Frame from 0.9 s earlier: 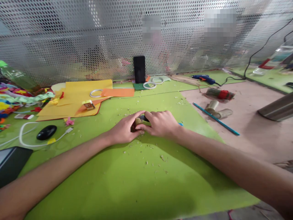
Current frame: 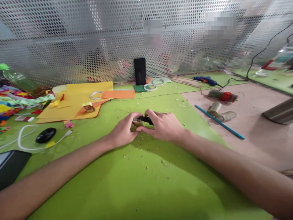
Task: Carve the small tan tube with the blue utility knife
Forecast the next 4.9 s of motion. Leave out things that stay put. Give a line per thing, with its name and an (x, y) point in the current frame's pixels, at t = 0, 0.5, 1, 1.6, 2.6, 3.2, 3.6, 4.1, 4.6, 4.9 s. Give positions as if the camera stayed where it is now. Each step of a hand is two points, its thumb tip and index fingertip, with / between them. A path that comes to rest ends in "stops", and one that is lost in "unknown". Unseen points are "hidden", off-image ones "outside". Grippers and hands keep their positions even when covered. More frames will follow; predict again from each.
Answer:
small tan tube: (137, 123) (135, 120) (135, 119) (133, 121) (133, 127) (131, 117) (132, 119) (137, 121) stops
blue utility knife: (149, 120) (147, 129) (148, 127) (149, 126) (149, 131) (150, 123) (151, 115) (152, 117) (152, 119) (151, 119)
left hand: (142, 129)/(141, 115) (139, 126)/(136, 117) (137, 126)/(137, 115) (138, 125)/(137, 113) (137, 129)/(141, 124) (137, 124)/(135, 116) (136, 125)/(138, 116) (140, 128)/(142, 120) (144, 132)/(143, 122) (144, 133)/(143, 121)
right hand: (139, 128)/(147, 117) (146, 131)/(148, 128) (146, 129)/(152, 127) (148, 129)/(153, 127) (150, 131)/(155, 132) (149, 125)/(150, 123) (147, 119)/(146, 111) (145, 119)/(147, 115) (143, 125)/(152, 118) (142, 126)/(152, 119)

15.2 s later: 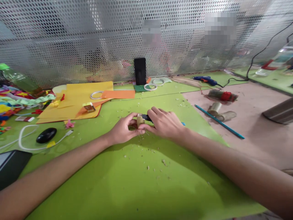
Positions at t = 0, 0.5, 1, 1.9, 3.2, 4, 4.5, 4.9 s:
left hand: (145, 132)/(143, 118) (145, 132)/(142, 118) (145, 131)/(142, 118) (143, 130)/(143, 116) (143, 128)/(143, 115) (143, 128)/(141, 114) (142, 126)/(141, 111) (139, 124)/(141, 110)

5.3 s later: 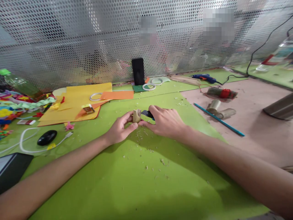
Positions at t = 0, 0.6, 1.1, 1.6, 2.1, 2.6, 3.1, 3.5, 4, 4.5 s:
small tan tube: (136, 116) (137, 119) (136, 121) (136, 121) (136, 122) (135, 121) (138, 124) (137, 122) (135, 121) (135, 119)
blue utility knife: (150, 114) (147, 117) (145, 118) (145, 119) (144, 119) (144, 118) (145, 121) (145, 119) stops
right hand: (140, 121)/(151, 114) (137, 127)/(149, 117) (137, 128)/(147, 117) (137, 128)/(147, 117) (138, 128)/(147, 118) (136, 128)/(146, 118) (136, 132)/(146, 120) (135, 130)/(146, 118) (136, 128)/(146, 117) (135, 127)/(146, 116)

